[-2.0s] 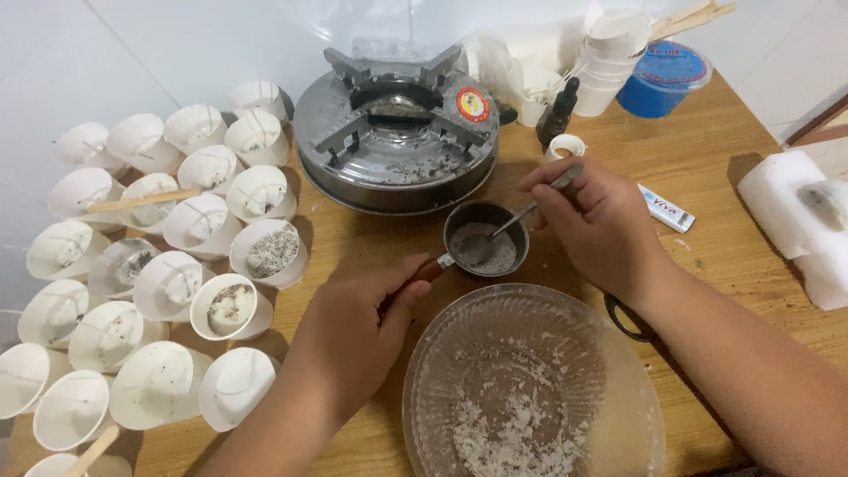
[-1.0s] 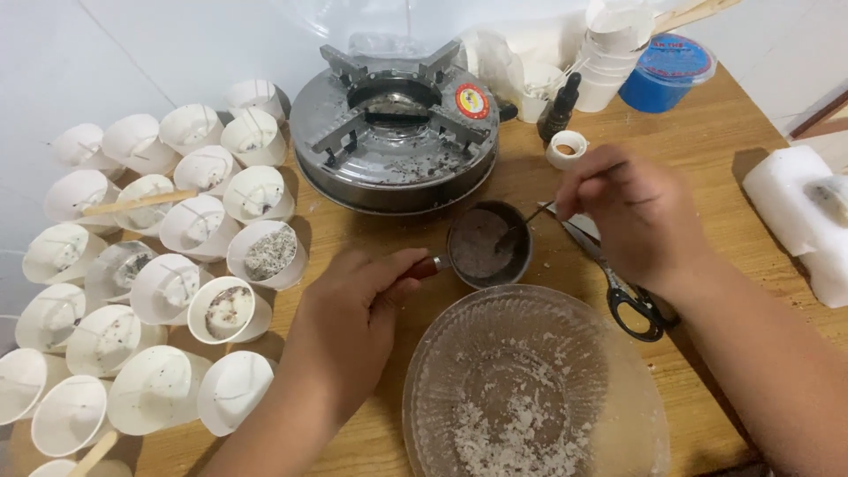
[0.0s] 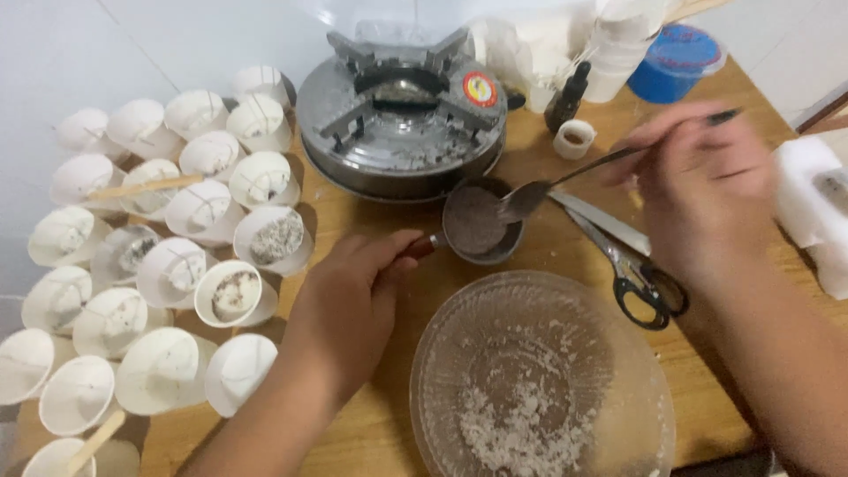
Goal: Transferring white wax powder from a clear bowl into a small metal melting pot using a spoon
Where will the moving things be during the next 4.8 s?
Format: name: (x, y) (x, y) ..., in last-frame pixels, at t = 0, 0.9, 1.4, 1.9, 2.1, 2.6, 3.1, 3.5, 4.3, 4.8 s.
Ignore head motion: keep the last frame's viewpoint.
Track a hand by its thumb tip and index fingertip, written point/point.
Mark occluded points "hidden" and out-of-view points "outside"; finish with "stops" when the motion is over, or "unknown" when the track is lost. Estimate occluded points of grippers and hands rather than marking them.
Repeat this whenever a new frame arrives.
metal spoon: (607, 159) (532, 299) (536, 339) (542, 341) (539, 351) (543, 336) (565, 325) (582, 271) (567, 173) (539, 199)
clear ribbed plastic bowl: (541, 392) (541, 392) (537, 374) (539, 375) (538, 374) (540, 375) (539, 375) (530, 363) stops
left hand: (402, 263)/(419, 233) (469, 425)/(462, 240) outside/(485, 253) (492, 472)/(480, 255) (490, 467)/(480, 257) (493, 464)/(476, 261) outside/(490, 263) (399, 274)/(413, 211) (420, 264)/(433, 236) (423, 265)/(423, 226)
right hand: (680, 119)/(649, 136) (571, 292)/(543, 310) (536, 308)/(541, 334) (548, 327)/(525, 347) (558, 324)/(546, 345) (534, 313)/(552, 353) (560, 286)/(565, 328) (596, 214)/(589, 252) (611, 128)/(583, 156) (566, 200)/(544, 207)

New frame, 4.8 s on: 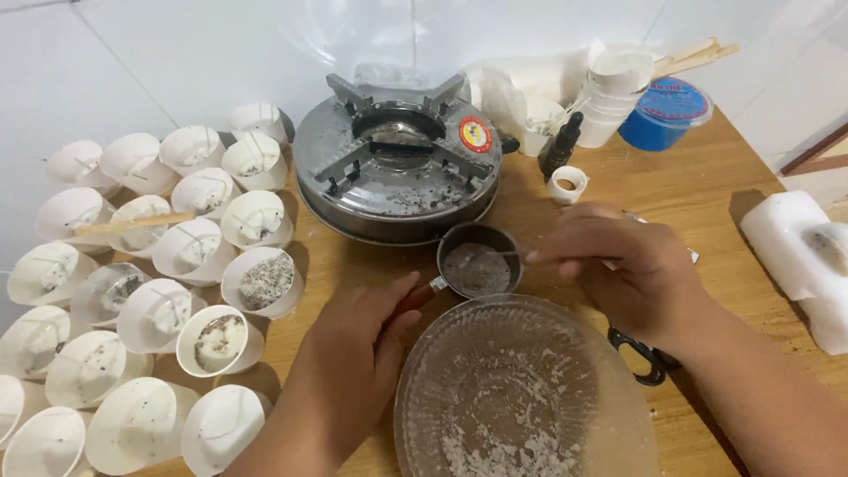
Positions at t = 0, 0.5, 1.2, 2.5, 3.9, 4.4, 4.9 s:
metal spoon: (533, 253) (542, 242) (536, 237) (540, 231) (546, 226) (543, 239) (538, 240)
clear ribbed plastic bowl: (525, 417) (525, 417) (525, 417) (525, 417) (530, 414) (554, 433) (554, 433)
left hand: (415, 317)/(416, 275) (418, 319)/(422, 273) (401, 313)/(419, 276) (411, 314)/(421, 276) (433, 325)/(410, 248) (417, 319)/(415, 279) (422, 311)/(436, 321)
right hand: (559, 254)/(538, 262) (564, 217)/(552, 212) (574, 213)/(553, 228) (578, 206)/(559, 222) (581, 206)/(565, 216) (573, 216)/(559, 233) (573, 215)/(556, 226)

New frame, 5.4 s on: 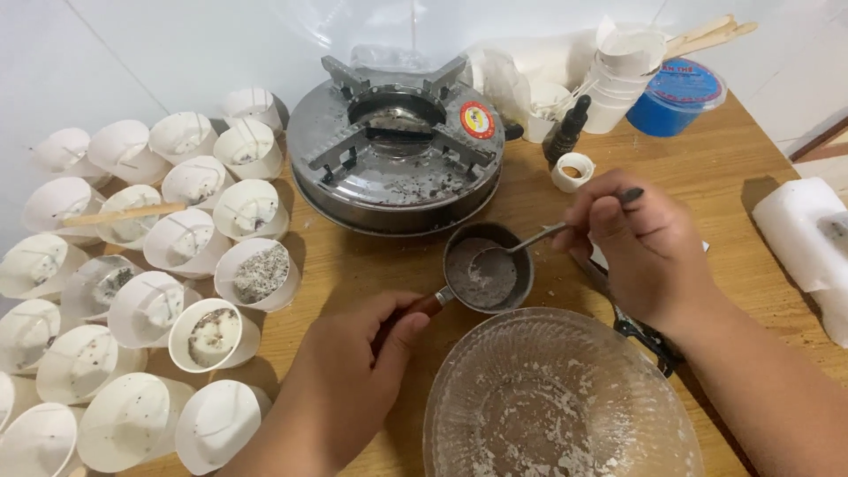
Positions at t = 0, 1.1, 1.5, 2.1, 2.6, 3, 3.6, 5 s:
metal spoon: (550, 232) (543, 237) (543, 240) (535, 239) (539, 234) (542, 231) (556, 209) (541, 277)
left hand: (418, 317)/(432, 306) (412, 310)/(429, 301) (412, 308)/(427, 294) (412, 310)/(425, 294) (412, 311)/(429, 299) (414, 311)/(428, 299) (416, 314)/(426, 333) (423, 321)/(423, 342)
right hand: (599, 194)/(575, 222) (578, 221)/(559, 235) (572, 227)/(554, 249) (552, 219)/(539, 240) (548, 217)/(544, 233) (552, 218)/(546, 226) (589, 182)/(565, 194) (553, 282)/(539, 285)

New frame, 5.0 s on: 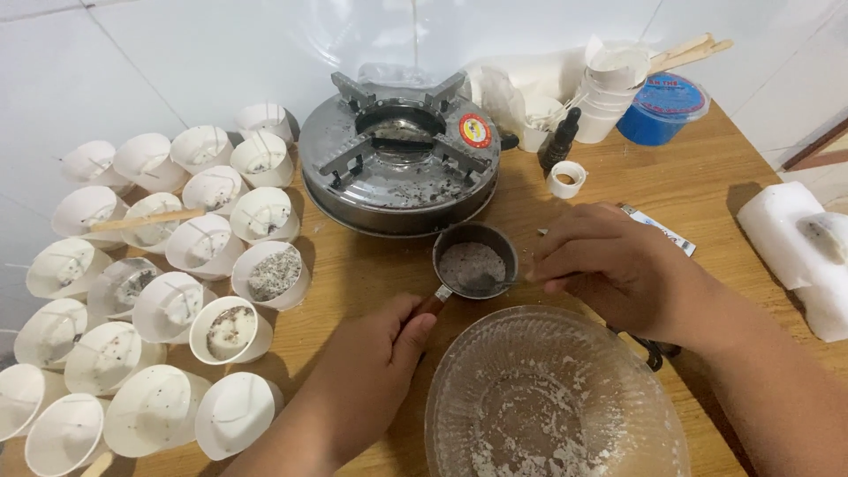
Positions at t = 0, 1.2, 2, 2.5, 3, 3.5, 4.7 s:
metal spoon: (537, 274) (532, 268) (534, 248) (532, 234) (538, 247) (537, 252) (527, 258)
left hand: (428, 316)/(428, 337) (429, 317)/(434, 332) (433, 319)/(440, 316) (430, 317)/(436, 323) (430, 316)/(437, 325) (433, 317)/(434, 330) (436, 319)/(442, 322)
right hand: (548, 278)/(534, 281) (541, 273)/(545, 274) (554, 235)/(552, 254) (547, 224)/(543, 240) (546, 240)/(545, 251) (540, 252)/(536, 262) (512, 262)/(511, 268)

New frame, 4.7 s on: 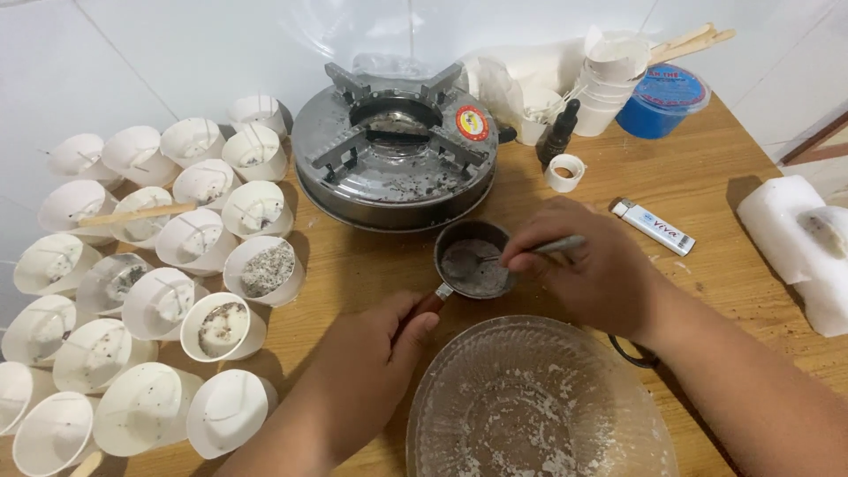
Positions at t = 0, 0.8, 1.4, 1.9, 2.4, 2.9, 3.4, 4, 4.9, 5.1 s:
metal spoon: (522, 253) (551, 238) (541, 236) (544, 246) (547, 253) (532, 253) (534, 236) (553, 229) (528, 250) (522, 252)
small metal melting pot with wooden handle: (476, 260) (475, 258) (472, 256) (476, 263) (491, 282) (486, 279) (477, 266) (478, 272) (472, 277) (471, 277)
left hand: (430, 316)/(437, 318) (430, 322)/(431, 317) (433, 320)/(432, 324) (428, 323)/(436, 293) (436, 340)/(447, 321) (436, 335)/(444, 321) (428, 320)/(435, 300) (428, 315)/(425, 304) (425, 321)/(425, 335) (424, 322)/(430, 333)
right hand: (507, 257)/(506, 263) (584, 232)/(553, 242) (553, 215)/(539, 246) (551, 241)/(555, 245) (552, 249)/(550, 263) (540, 249)/(528, 256) (536, 240)/(517, 222) (589, 199)/(561, 194) (560, 246)/(543, 261) (553, 234)/(537, 261)

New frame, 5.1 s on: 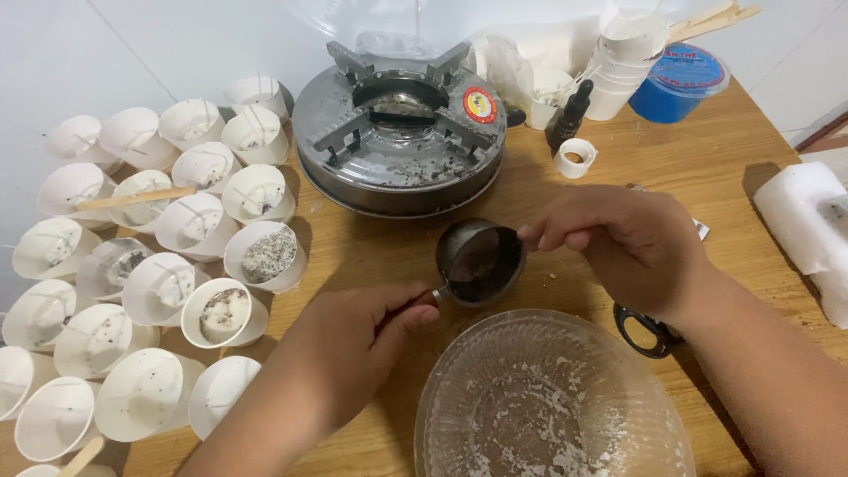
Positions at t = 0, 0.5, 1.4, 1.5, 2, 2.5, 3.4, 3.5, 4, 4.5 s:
metal spoon: (534, 237) (534, 231) (535, 219) (544, 225) (536, 224) (536, 226) (526, 233) (528, 230) (523, 234) (519, 236)
small metal melting pot with wooden handle: (480, 262) (478, 261) (474, 258) (475, 258) (474, 259) (472, 258) (469, 256) stops
left hand: (432, 309)/(437, 319) (429, 305)/(438, 312) (426, 300)/(429, 322) (427, 298)/(423, 332) (423, 300)/(434, 312) (422, 295)/(409, 340) (416, 296)/(384, 346) (416, 296)/(384, 352) (415, 298)/(387, 347) (414, 294)/(381, 357)
right hand: (567, 218)/(549, 246) (569, 221)/(549, 244) (602, 197)/(575, 213) (591, 204)/(576, 216) (587, 206)/(563, 220) (583, 197)/(558, 225) (558, 211)/(543, 235) (567, 200)/(552, 224) (560, 212)/(547, 232) (576, 204)/(553, 225)

